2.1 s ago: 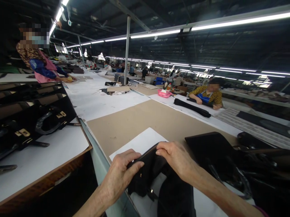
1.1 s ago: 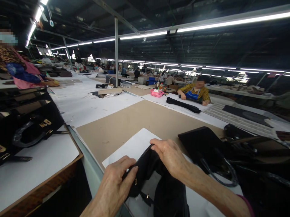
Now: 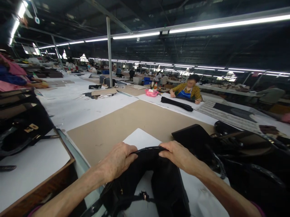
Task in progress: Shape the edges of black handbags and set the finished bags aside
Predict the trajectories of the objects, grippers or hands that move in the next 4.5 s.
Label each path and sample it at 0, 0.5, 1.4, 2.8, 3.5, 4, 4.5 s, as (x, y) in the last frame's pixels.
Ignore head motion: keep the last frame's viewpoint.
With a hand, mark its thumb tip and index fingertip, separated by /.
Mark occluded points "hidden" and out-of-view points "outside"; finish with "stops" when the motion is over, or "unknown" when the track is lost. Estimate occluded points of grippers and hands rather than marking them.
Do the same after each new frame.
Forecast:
black handbag with wrapped handles: (152, 175) (153, 173) (154, 170) (144, 194) (144, 178) (144, 167) (140, 171)
left hand: (136, 155)/(133, 164) (137, 156)/(133, 165) (144, 148)/(141, 154) (129, 163)/(127, 168) (102, 155)/(104, 159) (119, 167)/(122, 147) unknown
right hand: (162, 153)/(163, 157) (156, 147)/(161, 155) (156, 149)/(158, 152) (137, 159)/(134, 156) unknown

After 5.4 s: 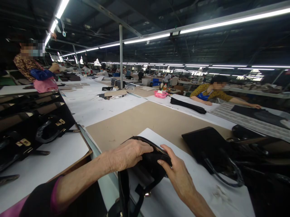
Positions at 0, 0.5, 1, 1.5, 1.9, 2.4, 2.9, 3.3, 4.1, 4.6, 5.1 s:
black handbag with wrapped handles: (145, 169) (145, 166) (146, 164) (146, 163) (144, 161) (142, 159) (142, 159) (142, 158) (139, 160) (139, 160) (141, 162)
left hand: (143, 158)/(156, 158) (146, 157)/(151, 160) (145, 157)/(143, 159) (132, 164)/(143, 153) (136, 147)/(138, 147) (136, 140)/(136, 142) (136, 138)/(137, 141) (136, 139)/(136, 141) (137, 137)/(142, 138) (139, 137)/(143, 139) (134, 141)/(135, 130)
right hand: (163, 160)/(161, 146) (161, 158)/(158, 147) (161, 153)/(159, 150) (161, 152)/(159, 156) (160, 151)/(160, 157) (159, 150)/(159, 153) (159, 148)/(157, 145) (159, 144)/(157, 150) (150, 142)/(152, 142) (150, 141)/(153, 146) (144, 139)/(146, 142)

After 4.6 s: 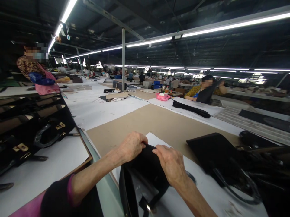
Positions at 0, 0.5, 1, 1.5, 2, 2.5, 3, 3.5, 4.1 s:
black handbag with wrapped handles: (144, 172) (146, 175) (169, 193) (170, 198) (151, 204) (152, 202) (156, 196) (162, 194) (163, 198)
left hand: (143, 146)/(148, 148) (139, 151)/(140, 138) (128, 188)/(130, 166) (127, 189)/(129, 187) (126, 201)/(127, 190) (123, 178)/(122, 191) (128, 174)/(132, 174) (133, 171)/(132, 175) (147, 164)/(145, 169)
right hand: (155, 149)/(158, 156) (149, 147)/(151, 151) (178, 162)/(185, 172) (187, 171)/(185, 165) (150, 175)/(139, 157) (145, 167)/(141, 159) (149, 164)/(142, 159) (153, 161)/(154, 164) (152, 159)/(150, 164)

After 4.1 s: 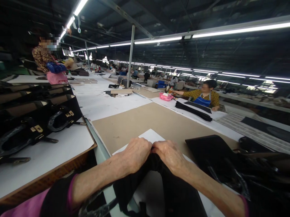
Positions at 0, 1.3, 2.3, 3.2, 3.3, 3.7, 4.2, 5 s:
black handbag with wrapped handles: (161, 180) (160, 178) (162, 180) (167, 182) (168, 183) (170, 185) (170, 180) (165, 182)
left hand: (148, 152)/(146, 156) (161, 154)/(159, 152) (160, 152)/(157, 153) (165, 156)/(159, 155) (165, 160)/(157, 153) (151, 158)/(147, 159) (156, 159)/(156, 148) (137, 151)/(136, 152)
right hand: (153, 148)/(151, 153) (167, 151)/(168, 154) (170, 152)/(172, 156) (171, 148)/(171, 154) (175, 145)/(173, 151) (178, 168)/(181, 168) (178, 156)/(181, 165) (170, 152)/(177, 158)

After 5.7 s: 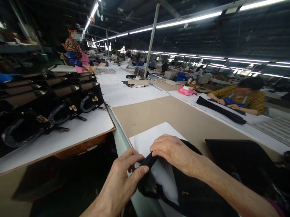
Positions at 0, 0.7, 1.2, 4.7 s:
black handbag with wrapped handles: (179, 181) (195, 175) (200, 172) hidden
black handbag with wrapped handles: (90, 97) (90, 97) (90, 97) (141, 118)
left hand: (147, 165)/(149, 165) (153, 165)/(151, 156) (156, 155)/(157, 163) (150, 135)/(152, 133)
right hand: (154, 153)/(155, 162) (180, 138)/(171, 131) (180, 140)/(185, 149) (160, 137)/(155, 135)

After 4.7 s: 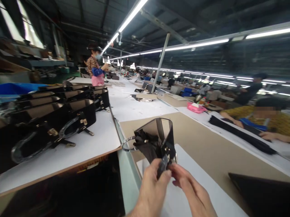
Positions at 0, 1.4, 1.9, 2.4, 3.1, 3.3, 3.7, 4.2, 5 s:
black handbag with wrapped handles: (155, 143) outside outside (213, 216) outside outside outside outside outside
left hand: (167, 170)/(170, 167) (192, 204)/(187, 208) outside unknown
right hand: (181, 177)/(172, 169) outside outside outside outside outside outside outside outside

